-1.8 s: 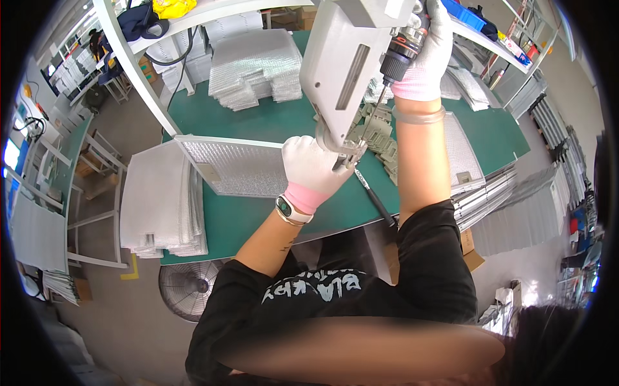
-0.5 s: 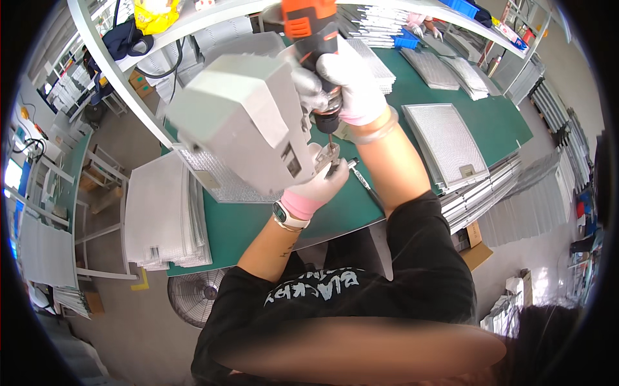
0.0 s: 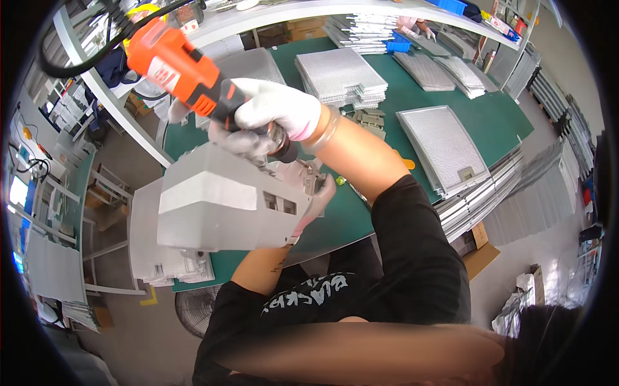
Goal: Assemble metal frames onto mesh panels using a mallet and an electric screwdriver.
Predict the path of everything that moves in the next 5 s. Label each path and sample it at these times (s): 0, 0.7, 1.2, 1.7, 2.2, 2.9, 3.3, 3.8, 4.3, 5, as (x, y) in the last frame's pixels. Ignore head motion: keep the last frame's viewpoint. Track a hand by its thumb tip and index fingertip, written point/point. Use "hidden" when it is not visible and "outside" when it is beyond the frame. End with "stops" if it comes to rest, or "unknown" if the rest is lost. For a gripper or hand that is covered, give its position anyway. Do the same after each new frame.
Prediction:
orange electric screwdriver with grey screw feeder: (227, 121) (246, 104) (309, 83) (307, 116) (302, 186) (323, 202) (323, 202) (332, 48) (310, 35) (310, 35)
framed mesh filter panel: (205, 183) (185, 162) (246, 215) (280, 247) (338, 271) (349, 275) (351, 274) (298, 238) (292, 240) (297, 240)
mallet with green head and black handle: (360, 195) (360, 195) (360, 195) (360, 195) (360, 195) (360, 195) (360, 195) (360, 195) (360, 195) (260, 202)
left hand: (324, 176)/(318, 179) (317, 175)/(318, 176) (307, 249)/(294, 252) (255, 245)/(235, 232) (322, 268)/(312, 263) (331, 272)/(328, 258) (332, 275)/(331, 259) (283, 199)/(271, 188) (247, 280)/(240, 271) (270, 299)/(276, 296)
right hand: (241, 122)/(188, 119) (262, 100)/(211, 95) (336, 7)/(313, 16) (328, 48)/(293, 25) (312, 168)/(292, 104) (329, 230)/(308, 176) (330, 227)/(308, 179) (344, 14)/outside (390, 212)/(397, 186) (293, 225)/(276, 207)

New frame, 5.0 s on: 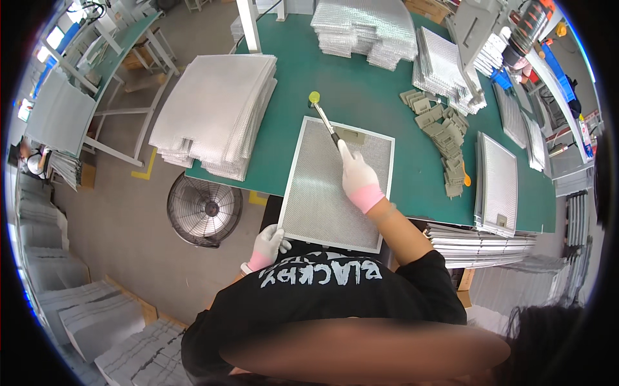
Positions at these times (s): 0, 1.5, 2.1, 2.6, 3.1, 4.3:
framed mesh filter panel: (339, 185) (362, 142) (361, 182) (491, 182) (497, 181) (501, 181)
mallet with green head and black handle: (332, 130) (428, 176) (433, 181) stops
notched fine mesh sheet: (211, 106) (211, 106) (211, 106) (216, 98) (191, 37) (345, 151)
notched shiny mesh sheet: (366, 19) (366, 19) (366, 19) (366, 19) (366, 19) outside
left hand: (281, 229)/(287, 228) (349, 207)/(343, 192) (264, 192)/(257, 178) (225, 152)/(195, 129) (164, 107)/(167, 91) (333, 177)/(326, 144)
right hand: (348, 169)/(342, 143) (427, 207)/(432, 186) (424, 192)/(427, 182) (496, 220)/(505, 220) (487, 205)/(495, 202) (404, 2)/outside

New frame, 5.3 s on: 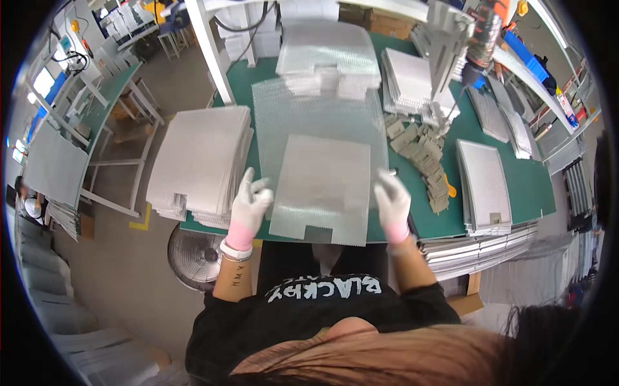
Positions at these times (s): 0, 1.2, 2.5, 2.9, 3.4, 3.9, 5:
notched shiny mesh sheet: (317, 145) (325, 188) (329, 179) (329, 178) hidden hidden hidden
notched shiny mesh sheet: (414, 77) (414, 77) (409, 54) (325, 151) (327, 178) (327, 177) (327, 197)
left hand: (273, 193)/(255, 170) (287, 210)/(281, 193) (303, 196)/(297, 173) (291, 195)/(286, 174) (304, 205)/(286, 181) (305, 204)/(286, 181) (316, 257)/(318, 257)
right hand: (379, 178)/(382, 164) (360, 227)/(364, 217) (421, 110)/(447, 99) (369, 202)/(394, 169) (362, 202)/(377, 178) (363, 199)/(371, 183) (330, 267)/(329, 263)

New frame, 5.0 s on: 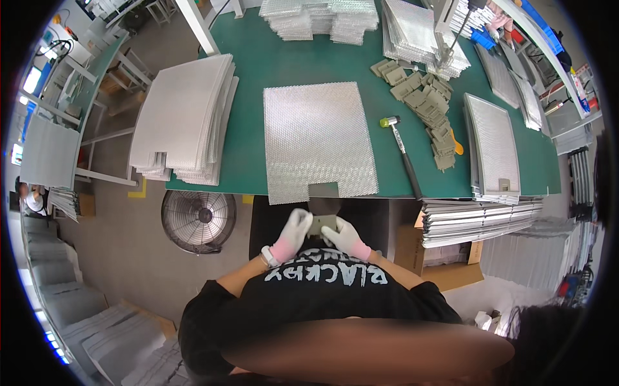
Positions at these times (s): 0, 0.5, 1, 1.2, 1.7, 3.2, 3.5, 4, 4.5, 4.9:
notched shiny mesh sheet: (319, 142) (319, 142) (319, 142) (319, 142) (320, 146) (324, 133) (324, 133) (324, 133) (318, 146) (306, 116)
olive plastic latch: (322, 225) (322, 209) (317, 212) (318, 210) (328, 205) (329, 175) (329, 175) (329, 175) (312, 195) (308, 159)
bendable metal frame strip: hidden hidden hidden hidden hidden (407, 211) (328, 199) (392, 267) (374, 232) (367, 223)
left hand: (308, 215)/(311, 214) (305, 205)/(315, 209) (312, 209)/(320, 212) (311, 208)/(320, 208) (334, 181)/(342, 158) (344, 206)/(344, 196) (212, 190)/(240, 193) (275, 198)/(287, 205) (341, 203)/(348, 198) (348, 147)/(359, 148)
right hand: (324, 225)/(323, 221) (327, 210)/(325, 212) (341, 200)/(335, 210) (340, 202)/(335, 211) (337, 202)/(324, 210) (310, 245)/(309, 236) (396, 214)/(387, 211) (484, 136)/(475, 140) (374, 170)/(367, 168) (369, 188)/(369, 166)

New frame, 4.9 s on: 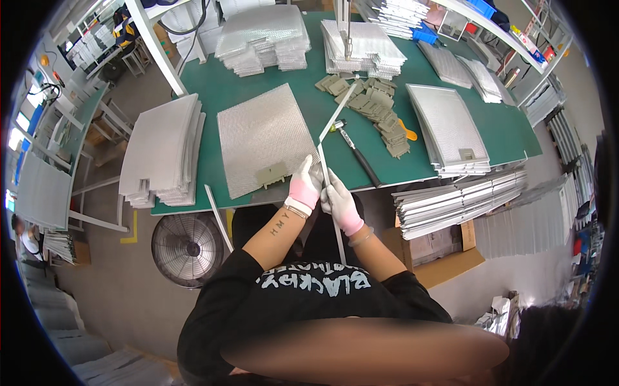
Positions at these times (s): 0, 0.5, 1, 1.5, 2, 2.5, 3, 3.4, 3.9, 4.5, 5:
notched shiny mesh sheet: (267, 139) (268, 126) (269, 126) (270, 129) (266, 132) (283, 109) (230, 59) (266, 29) (274, 104) (281, 143) (277, 145)
olive plastic latch: (272, 174) (269, 161) (269, 160) (273, 164) (276, 167) (294, 168) (242, 148) (268, 107) (279, 159) (275, 174) (262, 162)
bendable metal frame strip: (336, 222) (333, 218) (337, 218) (343, 209) (347, 204) (358, 210) (332, 178) (331, 158) (345, 127) (354, 129) (339, 124)
left hand: (306, 158)/(317, 157) (308, 150)/(309, 147) (311, 150)/(313, 147) (317, 154)/(322, 153) (226, 173)/(229, 164) (237, 185)/(214, 157) (165, 170)/(164, 168) (198, 114)/(195, 100) (234, 163)/(231, 149) (219, 155)/(219, 140) (192, 139)/(193, 129)
right hand: (329, 188)/(327, 169) (326, 188)/(327, 169) (328, 186)/(328, 168) (326, 163)/(324, 150) (320, 152)/(323, 154) (346, 161)/(340, 155) (327, 121)/(336, 129) (334, 94)/(341, 99) (329, 145)/(329, 128) (336, 126)/(336, 115) (349, 104)/(346, 100)

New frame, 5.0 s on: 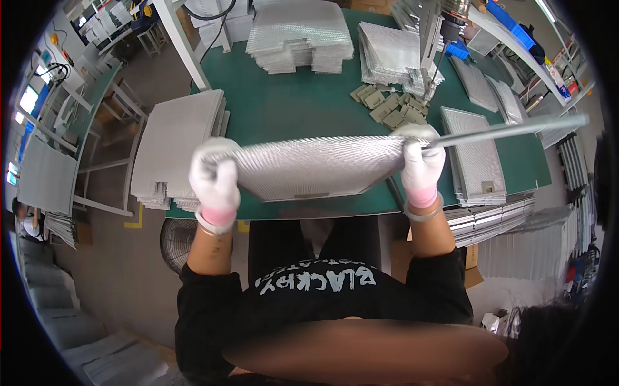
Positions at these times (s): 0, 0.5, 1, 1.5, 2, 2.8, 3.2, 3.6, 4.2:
notched shiny mesh sheet: (317, 167) (324, 251) (324, 252) (323, 224) (324, 252) (319, 189) (312, 155) (317, 142) (318, 138)
bendable metal frame strip: (397, 169) (386, 219) (385, 219) (383, 194) (386, 218) (421, 175) (384, 170) stops
left hand: (226, 157)/(229, 147) (247, 280)/(280, 269) (295, 227)/(308, 212) (254, 272)/(256, 263) (270, 216)/(279, 207) (260, 211)/(238, 173) (283, 193)/(258, 170) (283, 191)/(259, 174) (286, 190)/(256, 169)
right hand: (405, 144)/(402, 137) (405, 285)/(409, 269) (405, 280)/(413, 267) (423, 236)/(417, 233) (406, 285)/(405, 264) (418, 177)/(405, 171) (404, 123)/(399, 122) (400, 112)/(397, 112) (398, 111)/(396, 110)

